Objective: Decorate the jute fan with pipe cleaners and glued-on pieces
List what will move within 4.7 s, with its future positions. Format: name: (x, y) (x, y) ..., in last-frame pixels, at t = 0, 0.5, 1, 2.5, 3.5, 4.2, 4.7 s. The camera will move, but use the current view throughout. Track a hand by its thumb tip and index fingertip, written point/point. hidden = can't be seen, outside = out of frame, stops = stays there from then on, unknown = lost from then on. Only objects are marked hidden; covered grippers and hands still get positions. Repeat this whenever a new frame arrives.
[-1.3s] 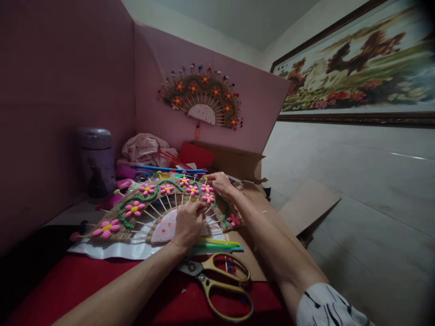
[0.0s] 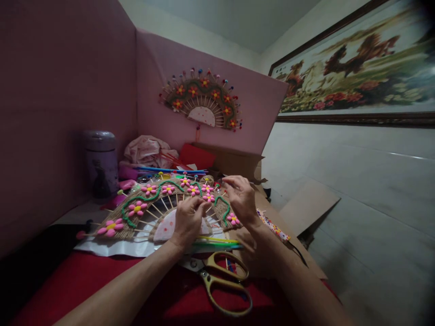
left hand: (208, 202)/(207, 212) (208, 202)/(204, 209) (200, 197)/(199, 205) (202, 200)/(200, 209) stops
right hand: (227, 183)/(222, 181) (231, 206)/(225, 202) (231, 204)/(235, 208) (243, 199)/(237, 195) stops

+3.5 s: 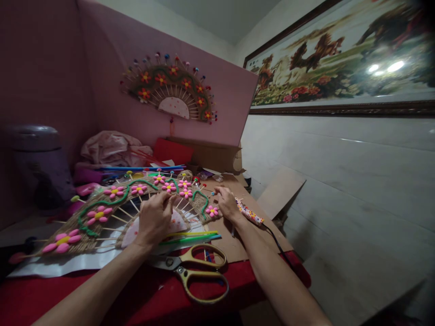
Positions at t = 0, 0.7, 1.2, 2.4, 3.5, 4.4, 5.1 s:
right hand: (219, 192)/(213, 189) (219, 194)/(212, 190) (221, 193)/(214, 189) (219, 196)/(213, 190) (219, 196)/(212, 188) (208, 185)/(206, 195) (229, 172)/(223, 171)

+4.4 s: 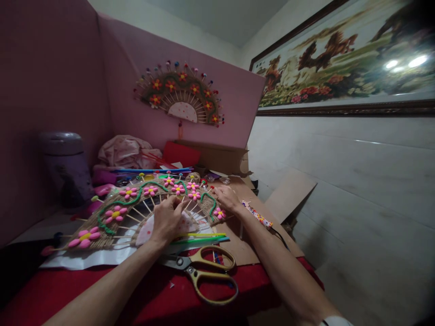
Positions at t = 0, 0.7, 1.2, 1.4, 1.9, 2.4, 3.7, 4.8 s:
jute fan with pink flowers: (154, 206) (154, 206) (153, 205) (153, 205) (154, 206) (159, 197) (161, 202) (158, 204)
left hand: (188, 200)/(182, 209) (185, 198)/(182, 208) (172, 192)/(170, 197) (167, 192)/(164, 197) (165, 196)/(163, 202) (165, 188)/(163, 196) (168, 163)/(175, 173) (190, 177)/(191, 182)
right hand: (216, 187)/(214, 197) (237, 174)/(231, 173) (209, 196)/(207, 198) (202, 209)/(198, 210) (198, 216)/(197, 217) (196, 207)/(197, 207) (192, 192)/(188, 182) (207, 191)/(204, 194)

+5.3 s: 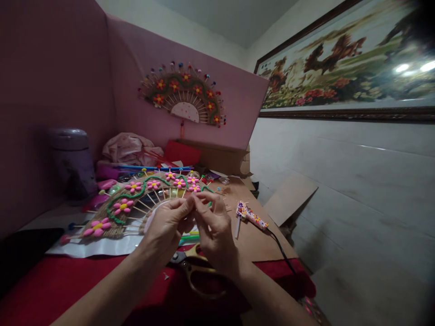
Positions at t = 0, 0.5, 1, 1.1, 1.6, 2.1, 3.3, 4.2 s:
left hand: (198, 199)/(197, 207) (233, 308)/outside outside (209, 300)/(201, 304) (202, 216)/(198, 223) (204, 221)/(197, 227) (182, 210)/(182, 212) (183, 215)/(180, 209)
right hand: (199, 213)/(190, 196) (211, 210)/(204, 212) (212, 210)/(210, 216) (218, 201)/(216, 204) (229, 184)/(223, 183) (225, 189)/(219, 189) (223, 185)/(217, 182) (216, 186)/(210, 182)

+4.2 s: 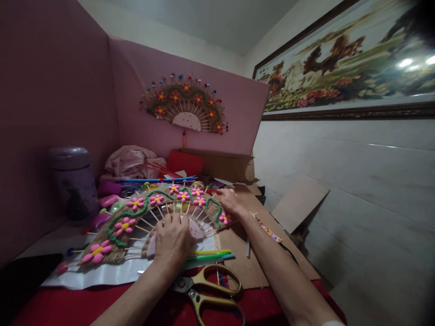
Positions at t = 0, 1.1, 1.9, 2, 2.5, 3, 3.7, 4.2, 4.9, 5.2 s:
left hand: (189, 233)/(186, 226) (188, 234)/(187, 226) (191, 227)/(187, 226) (191, 223)/(188, 225) (188, 207)/(187, 217) (192, 211)/(191, 221) (193, 214)/(192, 223) (198, 220)/(201, 220) (197, 219)/(198, 224) (199, 221)/(200, 224)
right hand: (222, 196)/(215, 192) (223, 198)/(215, 192) (219, 182)/(222, 188) (217, 185)/(220, 191) (196, 218)/(194, 221) (195, 220)/(192, 222) (198, 218)/(198, 222) stops

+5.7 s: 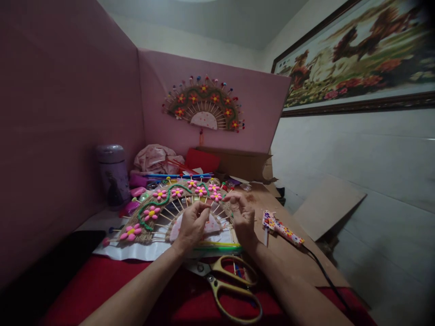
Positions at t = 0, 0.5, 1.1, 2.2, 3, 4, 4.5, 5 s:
left hand: (211, 209)/(211, 213) (214, 209)/(213, 217) (212, 209)/(210, 222) (207, 224)/(213, 211) (206, 224)/(212, 218) (207, 224)/(212, 218) (208, 215)/(211, 215) (208, 209)/(208, 217)
right hand: (231, 201)/(224, 203) (219, 209)/(217, 208) (221, 210)/(221, 210) (220, 175)/(213, 175) (218, 179)/(210, 176) (219, 181)/(211, 176) (236, 183)/(232, 183) (231, 212)/(228, 214)

